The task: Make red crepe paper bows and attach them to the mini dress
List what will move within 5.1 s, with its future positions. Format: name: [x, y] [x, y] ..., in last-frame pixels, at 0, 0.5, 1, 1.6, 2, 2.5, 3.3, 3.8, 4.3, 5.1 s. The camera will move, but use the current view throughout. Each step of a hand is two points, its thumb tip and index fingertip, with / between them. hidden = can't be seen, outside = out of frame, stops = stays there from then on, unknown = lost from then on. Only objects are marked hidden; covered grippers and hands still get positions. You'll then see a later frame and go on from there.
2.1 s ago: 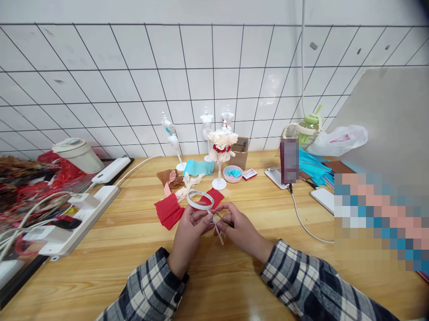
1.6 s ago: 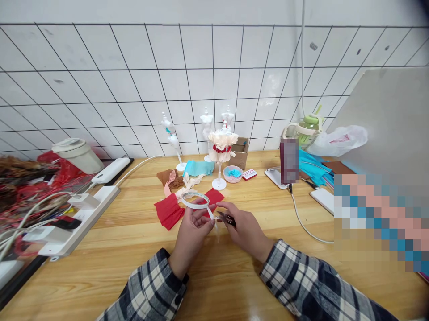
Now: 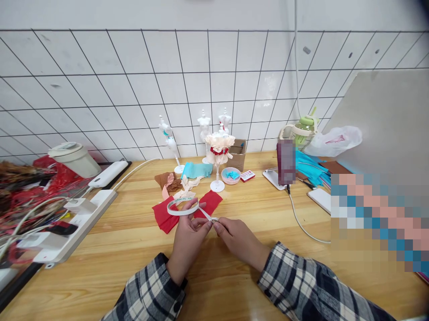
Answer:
white double-sided tape roll: [183, 206] [185, 206] [186, 207] [180, 209] [187, 211] [186, 209] [181, 209] [186, 212] [186, 211] [180, 222]
small black thread snips: [215, 220] [215, 222] [215, 223] [230, 220] [230, 217] [229, 215] [215, 221] [219, 222] [218, 222] [234, 219]
left hand: [214, 220]/[198, 197] [217, 223]/[200, 198] [218, 223]/[200, 198] [204, 211]/[190, 195] [216, 220]/[198, 198] [213, 218]/[194, 196] [213, 219]/[192, 196] [218, 224]/[196, 198] [218, 224]/[197, 197] [205, 211]/[188, 194]
right hand: [215, 224]/[217, 235] [214, 225]/[217, 236] [214, 224]/[219, 238] [220, 218]/[225, 224] [219, 220]/[217, 215] [222, 215]/[222, 200] [217, 222]/[220, 227] [216, 225]/[220, 227] [216, 224]/[221, 228] [224, 219]/[226, 220]

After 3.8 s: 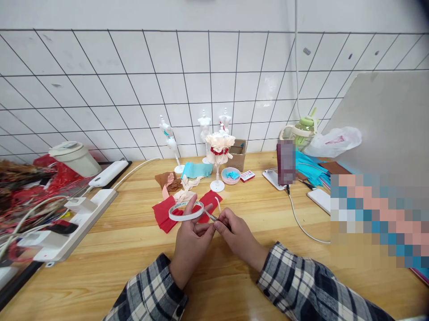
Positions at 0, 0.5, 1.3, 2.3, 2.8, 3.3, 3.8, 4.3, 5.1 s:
white double-sided tape roll: [186, 211] [187, 211] [180, 221] [188, 221] [188, 217] [190, 218] [182, 212] stops
small black thread snips: [219, 222] [218, 221] [234, 218] [229, 220] [227, 221] [227, 219] [235, 207] [217, 223] [216, 223]
left hand: [218, 223]/[196, 197] [218, 223]/[197, 197] [205, 211]/[188, 193] [213, 215]/[202, 197] [212, 216]/[196, 195] [213, 221]/[199, 198] [208, 217]/[192, 196] [210, 218]/[193, 196] [211, 220]/[194, 197]
right hand: [216, 224]/[220, 227] [216, 224]/[221, 228] [223, 218]/[226, 219] [217, 221]/[221, 224] [214, 223]/[218, 227] [214, 223]/[213, 221] [232, 206]/[226, 195] [218, 222]/[217, 241] [215, 227]/[218, 237]

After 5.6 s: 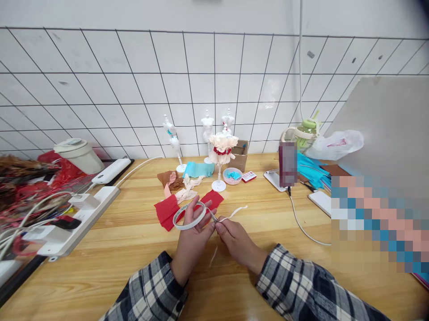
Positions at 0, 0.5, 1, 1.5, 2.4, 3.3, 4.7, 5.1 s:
white double-sided tape roll: [190, 216] [188, 213] [188, 198] [193, 203] [184, 212] [186, 213] [192, 215] [178, 209]
small black thread snips: [217, 220] [217, 220] [224, 222] [232, 223] [238, 210] [216, 221] [218, 218] [227, 222]
left hand: [217, 221]/[199, 197] [212, 214]/[203, 199] [201, 207]/[200, 203] [213, 217]/[206, 205] [208, 210]/[202, 202] [212, 216]/[204, 203] [220, 222]/[211, 205] [199, 204]/[196, 197]
right hand: [217, 224]/[218, 235] [217, 222]/[221, 236] [239, 218]/[230, 223] [220, 223]/[220, 226] [230, 208]/[227, 204] [219, 222]/[217, 227] [218, 221]/[222, 229] [217, 223]/[222, 225]

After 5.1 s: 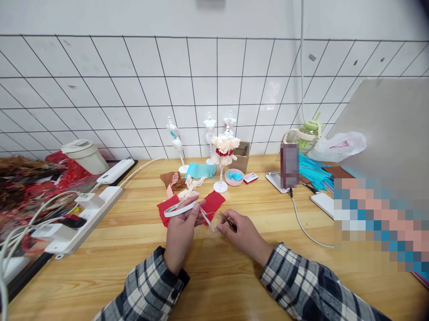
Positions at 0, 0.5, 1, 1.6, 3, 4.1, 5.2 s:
white double-sided tape roll: [180, 209] [196, 217] [191, 216] [194, 212] [191, 214] [193, 211] [195, 209]
small black thread snips: [229, 222] [231, 223] [232, 223] [228, 222] [219, 221] [219, 222] [238, 213]
left hand: [201, 204]/[198, 197] [218, 216]/[215, 208] [214, 215]/[210, 207] [216, 219]/[210, 206] [216, 219]/[206, 202] [215, 213]/[210, 208] [221, 222]/[211, 205]
right hand: [219, 223]/[224, 225] [220, 224]/[221, 227] [220, 223]/[222, 226] [219, 224]/[221, 226] [222, 219]/[220, 233] [220, 220]/[221, 233] [232, 213]/[231, 210]

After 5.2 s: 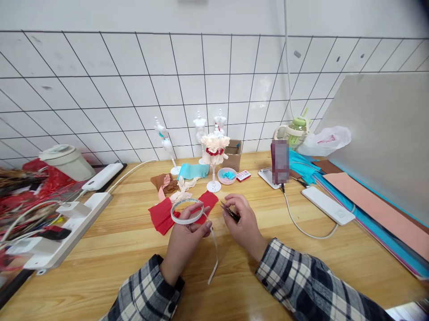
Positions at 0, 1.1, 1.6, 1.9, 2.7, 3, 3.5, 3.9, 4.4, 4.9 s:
white double-sided tape roll: [187, 211] [187, 213] [187, 215] [175, 198] [187, 205] [187, 206] [190, 206] [192, 208] [178, 209] [180, 210]
small black thread snips: [231, 212] [212, 219] [211, 218] [220, 220] [224, 223] [224, 219] [223, 217] [226, 221] [212, 216] [212, 222]
left hand: [213, 223]/[203, 206] [216, 225]/[203, 204] [211, 218]/[203, 204] [193, 211]/[191, 202] [205, 215]/[205, 204] [203, 214]/[202, 202] [205, 214]/[206, 206] [212, 222]/[205, 203] [204, 216]/[192, 198] [208, 219]/[196, 199]
right hand: [225, 213]/[223, 210] [215, 219]/[217, 228] [214, 219]/[217, 229] [210, 225]/[217, 215] [212, 226]/[212, 226] [211, 224]/[207, 222] [214, 223]/[214, 216] [215, 223]/[222, 220] [215, 222]/[216, 229] [215, 221]/[217, 233]

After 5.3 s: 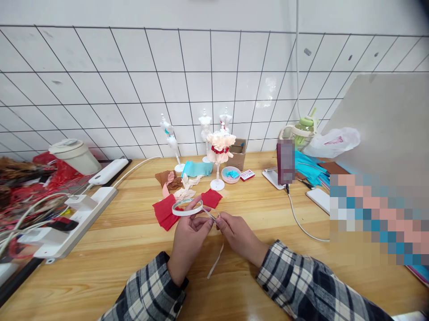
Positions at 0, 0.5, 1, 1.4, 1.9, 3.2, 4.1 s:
white double-sided tape roll: [187, 207] [187, 207] [180, 207] [187, 209] [190, 205] [193, 216] [184, 213]
small black thread snips: [214, 218] [214, 218] [215, 218] [234, 217] [226, 221] [230, 220] [237, 205]
left hand: [214, 219]/[202, 196] [215, 218]/[198, 194] [200, 208]/[193, 195] [211, 215]/[201, 199] [210, 214]/[209, 204] [217, 226]/[209, 207] [213, 219]/[200, 197]
right hand: [217, 220]/[218, 230] [215, 221]/[213, 225] [215, 222]/[216, 225] [220, 225]/[224, 212] [214, 223]/[213, 226] [220, 227]/[222, 217] [230, 208]/[231, 203]

